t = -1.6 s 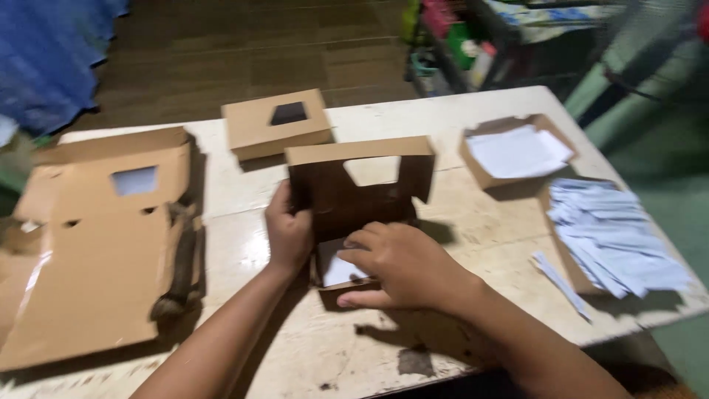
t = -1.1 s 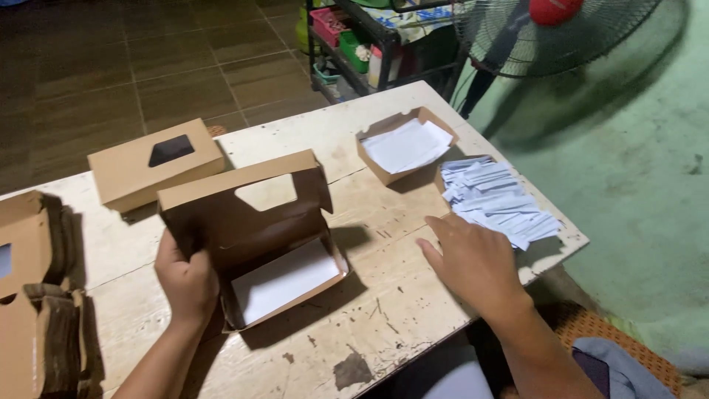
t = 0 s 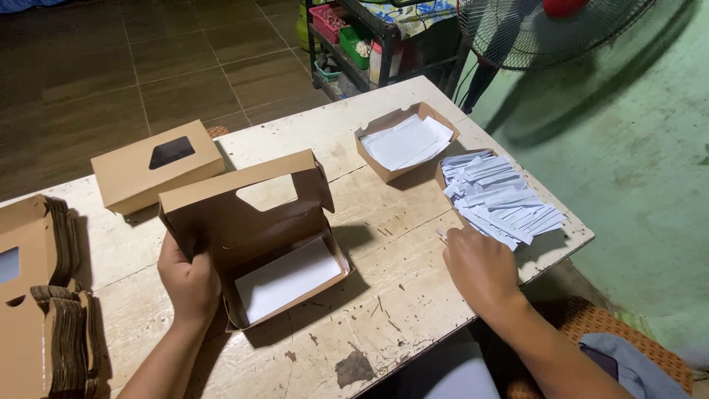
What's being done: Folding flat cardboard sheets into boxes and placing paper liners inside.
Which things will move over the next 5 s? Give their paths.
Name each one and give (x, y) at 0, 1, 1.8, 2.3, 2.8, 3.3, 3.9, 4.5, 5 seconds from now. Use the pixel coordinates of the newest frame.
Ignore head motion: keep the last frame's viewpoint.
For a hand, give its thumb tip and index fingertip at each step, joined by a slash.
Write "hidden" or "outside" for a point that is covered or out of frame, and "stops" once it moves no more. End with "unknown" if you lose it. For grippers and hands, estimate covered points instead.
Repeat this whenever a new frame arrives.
folded brown cardboard box with window: (264, 242) (279, 230) (262, 224) (260, 216) (270, 215) (267, 211) (259, 211) (280, 210) (286, 201)
narrow white paper strip: (444, 236) (250, 279) (251, 267) (251, 267) hidden hidden hidden hidden hidden
left hand: (207, 254)/(210, 236) (215, 230)/(222, 223) (187, 217)/(192, 210) (198, 214)/(196, 206) (236, 242)/(214, 198) (259, 255)/(222, 212) (255, 249)/(214, 211) (251, 265)/(242, 215) (239, 244)/(223, 205)
right hand: (458, 247)/(461, 257) (276, 279)/(272, 273) (312, 232)/(324, 212) (330, 258)/(313, 169) (319, 244)/(294, 176) (321, 245)/(290, 177) (307, 241)/(286, 180) (289, 252)/(254, 212) (286, 241)/(268, 194)

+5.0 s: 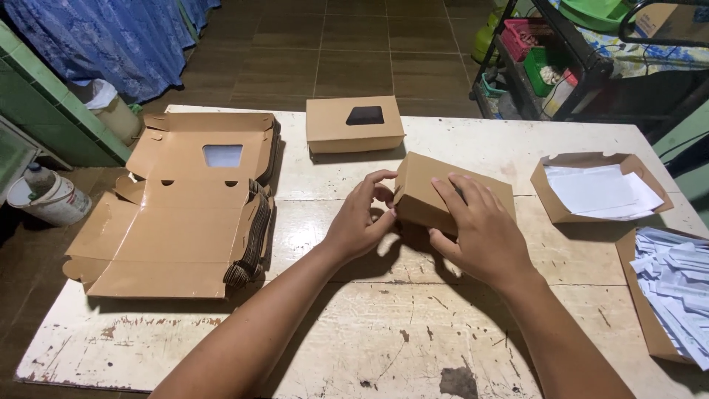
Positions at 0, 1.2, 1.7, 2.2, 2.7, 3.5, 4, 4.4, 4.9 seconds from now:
folded brown cardboard box with window: (452, 197) (457, 204) (453, 203) (452, 202) (433, 200) (435, 212) (432, 217) (428, 220) (428, 224)
left hand: (394, 216)/(397, 178) (382, 220)/(402, 179) (381, 207)/(389, 180) (399, 203)/(387, 163) (374, 225)/(366, 154) (374, 232)/(386, 195) (384, 216)/(386, 199) (382, 200)/(384, 187) (364, 186)/(386, 180)
right hand: (432, 233)/(435, 184) (409, 236)/(426, 194) (409, 239)/(421, 193) (483, 188)/(507, 170) (466, 190)/(498, 148) (470, 210)/(484, 188) (466, 207)/(478, 186) (441, 215)/(454, 178) (441, 275)/(428, 201)

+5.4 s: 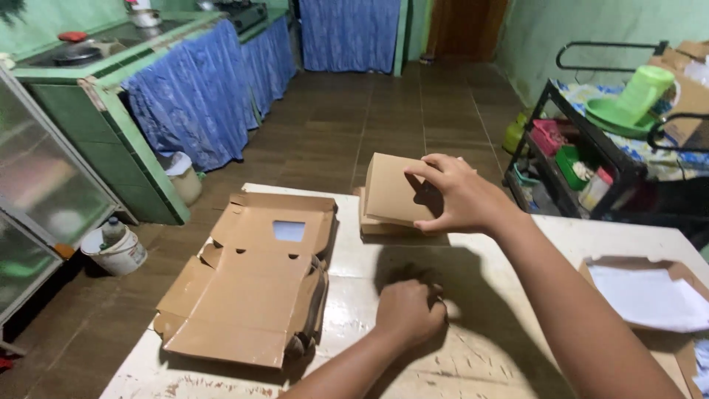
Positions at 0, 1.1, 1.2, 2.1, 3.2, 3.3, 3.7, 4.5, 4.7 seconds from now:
flat die-cut cardboard sheet: (255, 275) (255, 275) (255, 275) (250, 276) (249, 266) (240, 260) (424, 307) (450, 340) (444, 343)
left hand: (439, 304)/(427, 311) (441, 297)/(445, 296) (441, 299)/(445, 296) (308, 212)/(326, 188) (277, 185)/(283, 179) (284, 173)/(287, 168) (451, 168)/(465, 150) (386, 269)/(375, 235) (480, 326)/(492, 302)
right hand: (420, 230)/(406, 174) (454, 271)/(451, 242) (464, 293)/(464, 262) (457, 313)/(454, 289) (463, 313)/(459, 289) (465, 315)/(462, 291) (484, 322)/(475, 299) (534, 296)/(525, 308) (522, 317)/(525, 308)

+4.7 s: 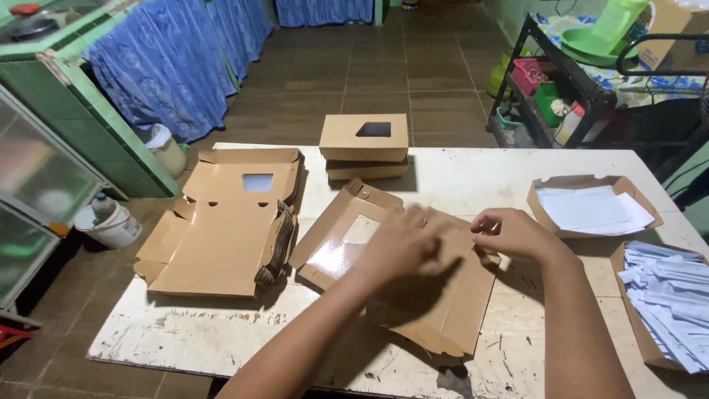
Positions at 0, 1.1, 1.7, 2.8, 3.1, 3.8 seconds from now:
left hand: (427, 251)/(439, 230) (453, 269)/(454, 241) (452, 268)/(454, 241) (447, 271)/(448, 217) (419, 240)/(419, 214) (426, 241)/(418, 213)
right hand: (468, 241)/(473, 234) (469, 256)/(485, 260) (463, 256)/(477, 244) (486, 240)/(478, 218) (487, 241)/(479, 217) (493, 241)/(475, 217)

